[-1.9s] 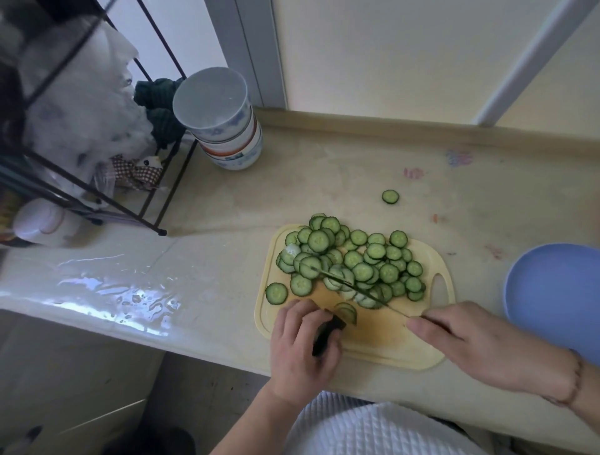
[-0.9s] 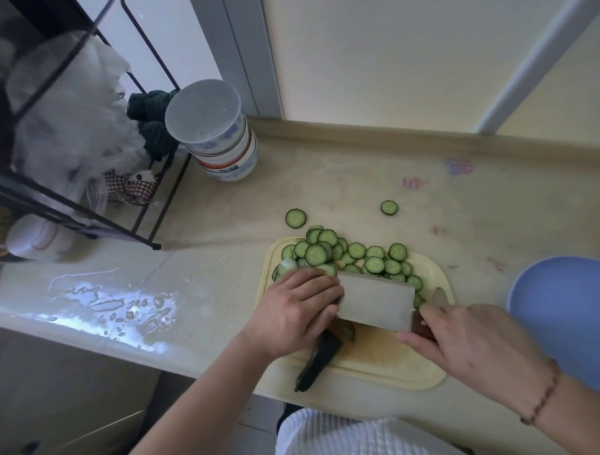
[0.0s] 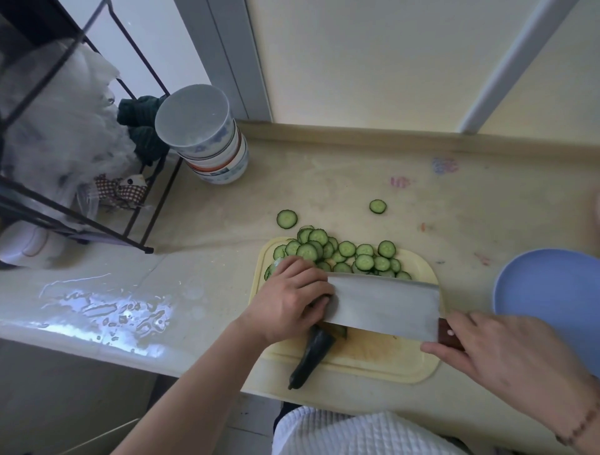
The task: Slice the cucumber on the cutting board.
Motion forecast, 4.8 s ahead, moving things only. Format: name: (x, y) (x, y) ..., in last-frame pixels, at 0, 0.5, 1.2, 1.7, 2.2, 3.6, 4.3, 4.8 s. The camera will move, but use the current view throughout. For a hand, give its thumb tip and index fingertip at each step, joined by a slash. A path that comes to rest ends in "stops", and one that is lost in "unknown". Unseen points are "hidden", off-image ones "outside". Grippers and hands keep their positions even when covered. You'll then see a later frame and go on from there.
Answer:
cleaver with wooden handle: (389, 309) (413, 368) (401, 339) (392, 366) (390, 363) (372, 355) (372, 359) (370, 350)
dark green cucumber piece: (312, 356) (314, 351) (333, 347) (340, 353) (338, 353) (335, 353) (334, 353) (331, 356)
left hand: (324, 294)/(327, 289) (323, 361)/(317, 333) (338, 348)/(333, 329) (344, 350)/(338, 336) (343, 348)/(336, 332) (342, 345)/(337, 338) (339, 343)/(337, 343) (336, 340)/(334, 344)
right hand: (429, 344)/(473, 343) (461, 382)/(501, 406) (448, 361)/(490, 390) (458, 405)/(494, 425) (450, 404)/(486, 422) (415, 387)/(453, 415) (418, 387)/(455, 414) (425, 383)/(466, 405)

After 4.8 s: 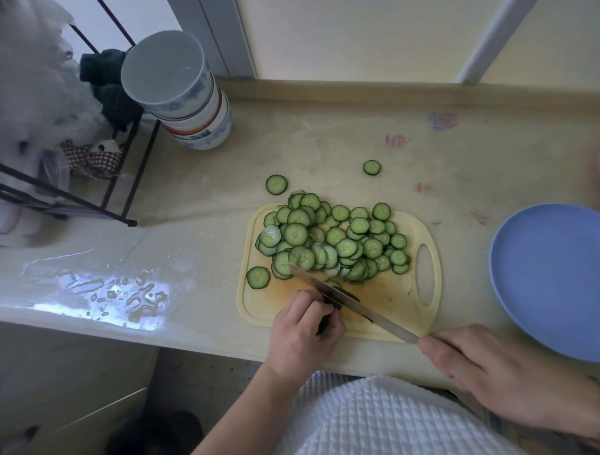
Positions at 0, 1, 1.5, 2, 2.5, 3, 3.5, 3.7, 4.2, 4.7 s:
cleaver with wooden handle: (366, 311) (367, 320) (362, 314) (362, 308) (362, 314) (355, 311) (347, 298) (350, 302) (345, 290) (348, 303)
right hand: (421, 340)/(462, 359) (416, 345)/(462, 370) (399, 338)/(440, 363) (413, 329)/(456, 347) (414, 339)/(460, 354) (393, 324)/(434, 342) (394, 306)/(434, 324) (388, 309)/(428, 329) (395, 306)/(441, 321) (400, 317)/(446, 327)

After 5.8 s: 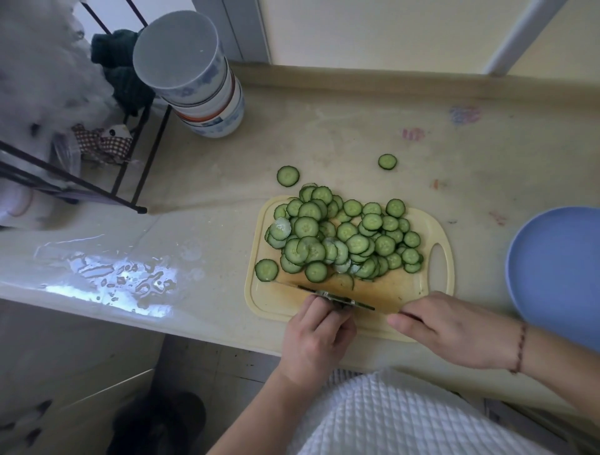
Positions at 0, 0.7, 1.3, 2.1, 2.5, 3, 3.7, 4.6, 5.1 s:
cleaver with wooden handle: (347, 301) (344, 304) (342, 305) (342, 299) (342, 309) (329, 304) (336, 311) (328, 313) (326, 296)
dark green cucumber piece: (336, 317) (334, 321) (334, 323) (336, 321) (334, 328) (334, 325) (333, 327) stops
left hand: (341, 308)/(347, 309) (333, 309)/(339, 312) (334, 317)/(339, 316) (338, 317)/(339, 314) (335, 318)/(340, 314) (338, 318)/(341, 313) (338, 315)/(342, 314) (334, 319)/(338, 317) (335, 323)/(336, 314)
right hand: (388, 313)/(433, 332) (396, 318)/(446, 333) (394, 319)/(442, 331) (387, 317)/(437, 328) (393, 325)/(442, 335) (375, 314)/(420, 332) (385, 329)/(434, 343) (375, 329)/(425, 340) (363, 308)/(410, 323)

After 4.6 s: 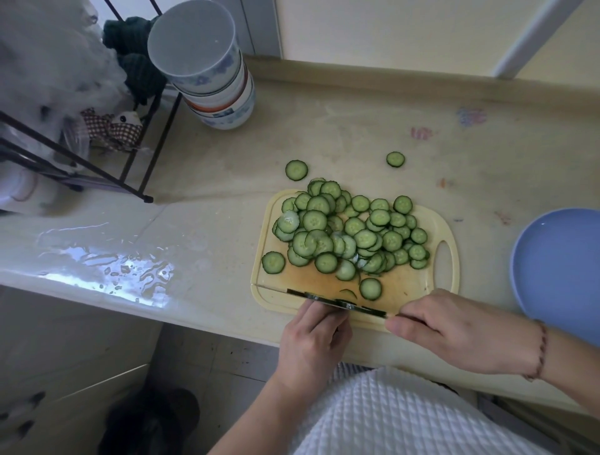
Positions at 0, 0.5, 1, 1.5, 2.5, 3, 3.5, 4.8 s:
cleaver with wooden handle: (337, 304) (336, 288) (335, 306) (343, 278) (345, 251) (401, 265) (465, 296) (510, 245)
dark green cucumber piece: (337, 323) (337, 321) (335, 328) (336, 323) (319, 307) (310, 300) (310, 292) (379, 182)
left hand: (341, 312)/(344, 310) (342, 316)/(344, 306) (337, 316)/(341, 312) (340, 319)/(342, 314) (397, 287)/(410, 257) (363, 255)/(378, 238) (319, 293)/(313, 272) (374, 184)/(370, 173)
right hand: (386, 320)/(434, 333) (374, 300)/(418, 317) (383, 319)/(430, 333) (381, 290)/(421, 307) (389, 299)/(414, 292) (411, 311)/(435, 297) (490, 363)/(535, 397) (523, 284)/(539, 325)

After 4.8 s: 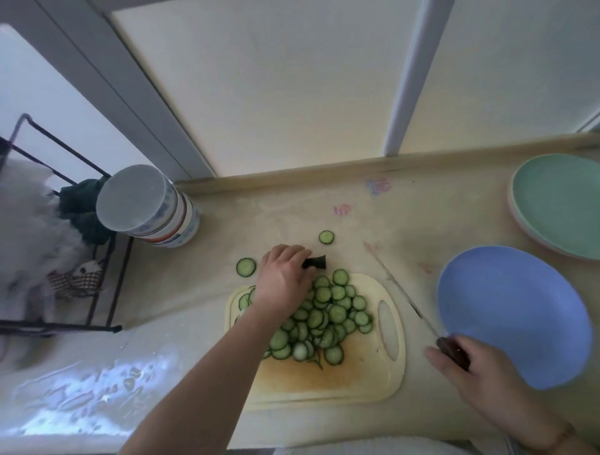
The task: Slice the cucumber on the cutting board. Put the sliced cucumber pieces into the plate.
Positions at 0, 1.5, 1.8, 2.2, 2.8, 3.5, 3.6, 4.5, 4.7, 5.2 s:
cleaver with wooden handle: (415, 308) (382, 343) (370, 357) (377, 363) (383, 360) (462, 350) (495, 353) (575, 341) (577, 347) (570, 343)
bunch of cucumber slices: (339, 304) (349, 310) (347, 308) (355, 311) (360, 306) (435, 291) (474, 293) (502, 304) (485, 283) (485, 284)
left hand: (310, 268)/(307, 256) (369, 320)/(348, 279) (367, 322)/(361, 292) (373, 329)/(370, 297) (377, 325)/(373, 292) (452, 315)/(449, 280) (491, 319)/(488, 284) (511, 307)/(506, 302) (545, 314)/(546, 280) (525, 319)/(519, 308)
right hand: (426, 346)/(459, 373) (391, 374)/(407, 415) (387, 381)/(394, 417) (399, 389)/(409, 427) (407, 385)/(416, 422) (488, 379)/(499, 420) (526, 383)/(535, 425) outside stops

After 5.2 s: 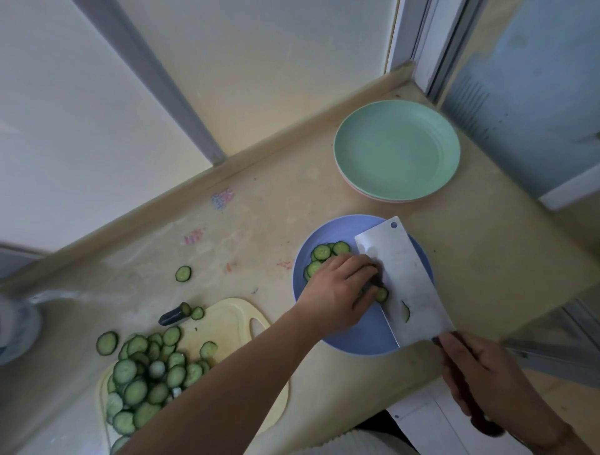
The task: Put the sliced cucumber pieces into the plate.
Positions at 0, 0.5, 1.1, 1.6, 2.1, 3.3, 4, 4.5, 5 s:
cleaver with wooden handle: (410, 293) (412, 288) (294, 335) (262, 371) (218, 394) (240, 398) (288, 357) (394, 300) (415, 285)
bunch of cucumber slices: (333, 263) (327, 277) stops
bunch of cucumber slices: (178, 373) (178, 373) (213, 378) (212, 376) (215, 373) (237, 354) (274, 317) (369, 266) (364, 272)
left hand: (373, 284)/(371, 271) (378, 295)/(376, 294) (187, 347)/(185, 336) (184, 379)/(172, 345) (208, 400)/(195, 355) (246, 385)/(235, 346) (294, 348)/(284, 306) (395, 294)/(391, 268) (379, 298)/(384, 279)
right hand: (441, 333)/(450, 371) (442, 335)/(450, 371) (333, 383)/(330, 422) (287, 426)/outside (236, 431)/outside (259, 428)/outside (308, 387)/(326, 420) (409, 335)/(418, 369) (443, 327)/(450, 361)

